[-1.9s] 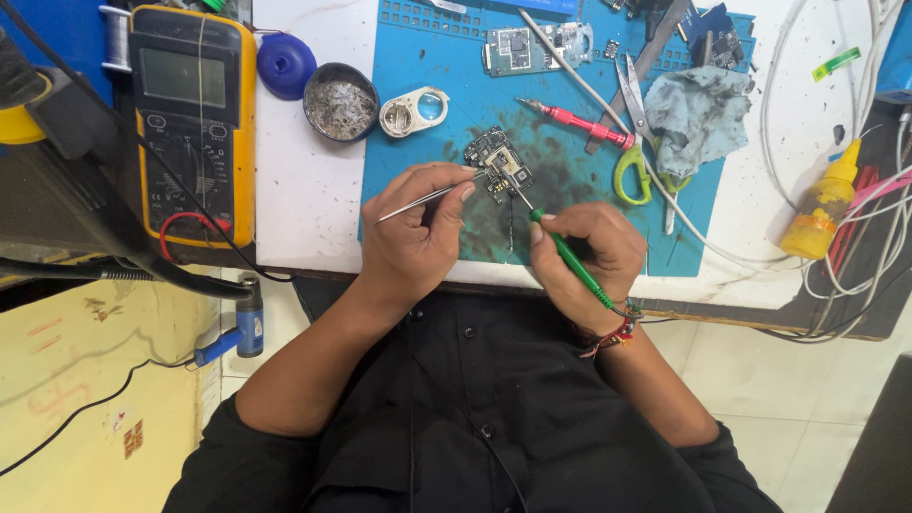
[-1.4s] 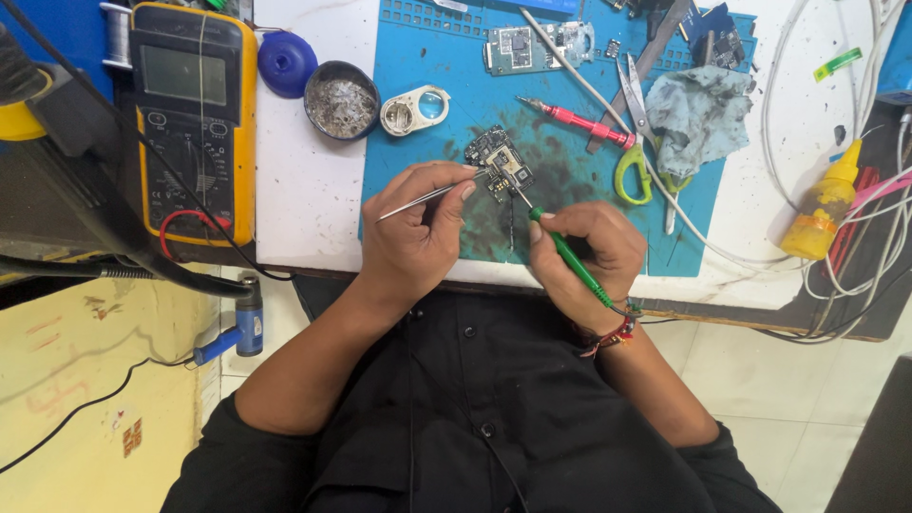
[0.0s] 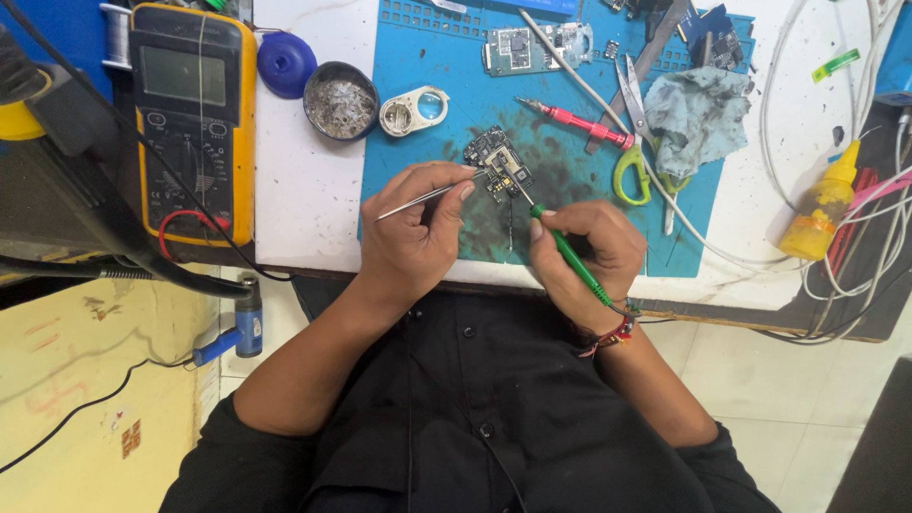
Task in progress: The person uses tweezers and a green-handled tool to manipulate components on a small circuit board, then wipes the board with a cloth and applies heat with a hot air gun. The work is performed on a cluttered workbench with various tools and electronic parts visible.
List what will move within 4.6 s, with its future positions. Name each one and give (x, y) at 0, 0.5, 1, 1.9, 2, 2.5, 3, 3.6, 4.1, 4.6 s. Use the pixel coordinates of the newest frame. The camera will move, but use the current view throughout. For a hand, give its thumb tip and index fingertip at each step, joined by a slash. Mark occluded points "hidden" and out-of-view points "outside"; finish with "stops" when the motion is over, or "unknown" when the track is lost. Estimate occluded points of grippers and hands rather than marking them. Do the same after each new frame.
metal tweezers: (429, 195) (427, 196) (426, 197) (395, 189) (395, 190) (418, 190) stops
green-handled soldering iron: (563, 245) (560, 248) (562, 245) (561, 192) (553, 191) (577, 209) (548, 191) (568, 199) (581, 226) (582, 227)
left hand: (467, 184)/(466, 171) (466, 185)/(465, 172) (465, 184)/(465, 172) (433, 181)/(430, 159) (432, 181)/(429, 159) (457, 181)/(457, 165) stops
right hand: (539, 225)/(550, 221) (538, 224)/(550, 222) (539, 225)/(552, 222) (515, 195)/(541, 149) (489, 200)/(543, 141) (542, 197)/(573, 135) (500, 216)/(541, 158) (554, 200)/(562, 163) (561, 211)/(572, 201) (558, 208)/(571, 200)

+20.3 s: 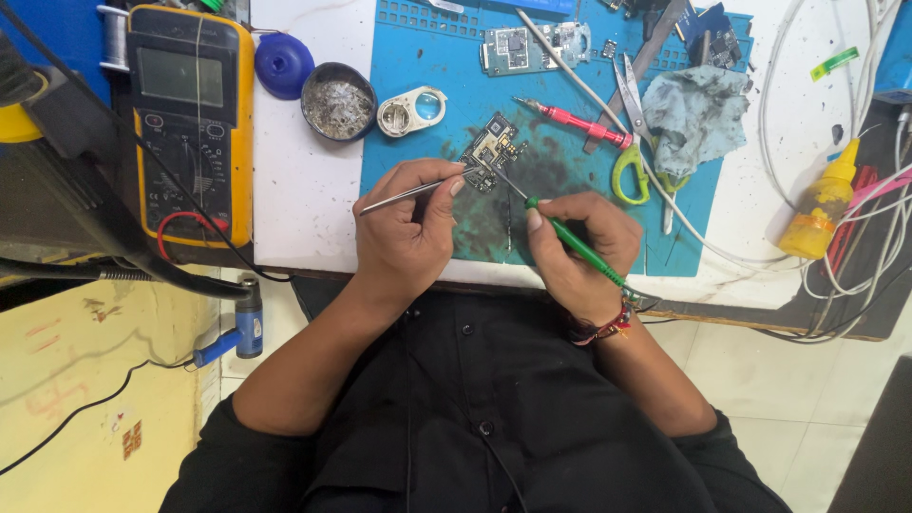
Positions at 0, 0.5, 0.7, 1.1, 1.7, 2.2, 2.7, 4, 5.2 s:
metal tweezers: (419, 190) (418, 189) (418, 189) (419, 189) (418, 188) (419, 189) (398, 185) (388, 189) (424, 203)
green-handled soldering iron: (563, 232) (562, 232) (562, 232) (564, 230) (564, 231) (568, 231) (593, 255) (537, 211) (560, 250)
small dark circuit board: (492, 151) (492, 151) (492, 151) (492, 151) (492, 151) (492, 151) (492, 151) (486, 184) (494, 172)
left hand: (458, 179)/(457, 168) (457, 180)/(456, 166) (458, 179)/(457, 166) (459, 178)/(455, 167) (458, 177)/(455, 166) (458, 177)/(456, 167) (436, 172)/(436, 151) (429, 181)/(424, 157) (461, 191)/(461, 176)
right hand: (539, 211)/(547, 207) (538, 209)/(548, 208) (538, 210)/(548, 206) (539, 209)/(549, 206) (541, 210)/(550, 206) (546, 210)/(555, 206) (577, 236)/(584, 233) (490, 220)/(519, 176) (537, 230)/(550, 229)

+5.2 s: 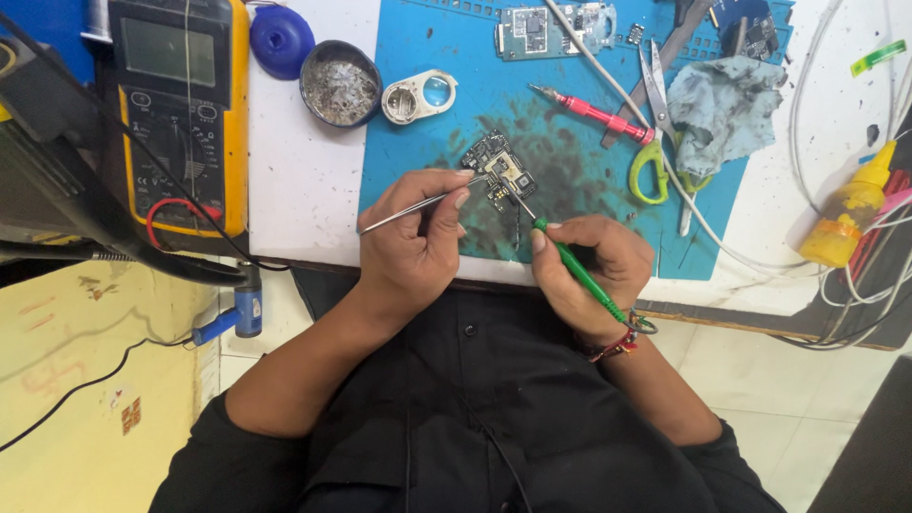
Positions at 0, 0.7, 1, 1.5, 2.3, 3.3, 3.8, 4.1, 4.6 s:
metal tweezers: (422, 204) (420, 205) (417, 202) (213, 124) (250, 122) (429, 189) stops
left hand: (462, 191)/(462, 175) (462, 190)/(461, 177) (458, 194)/(456, 178) (269, 90)/(266, 92) (294, 94)/(287, 97) (473, 178)/(469, 166) stops

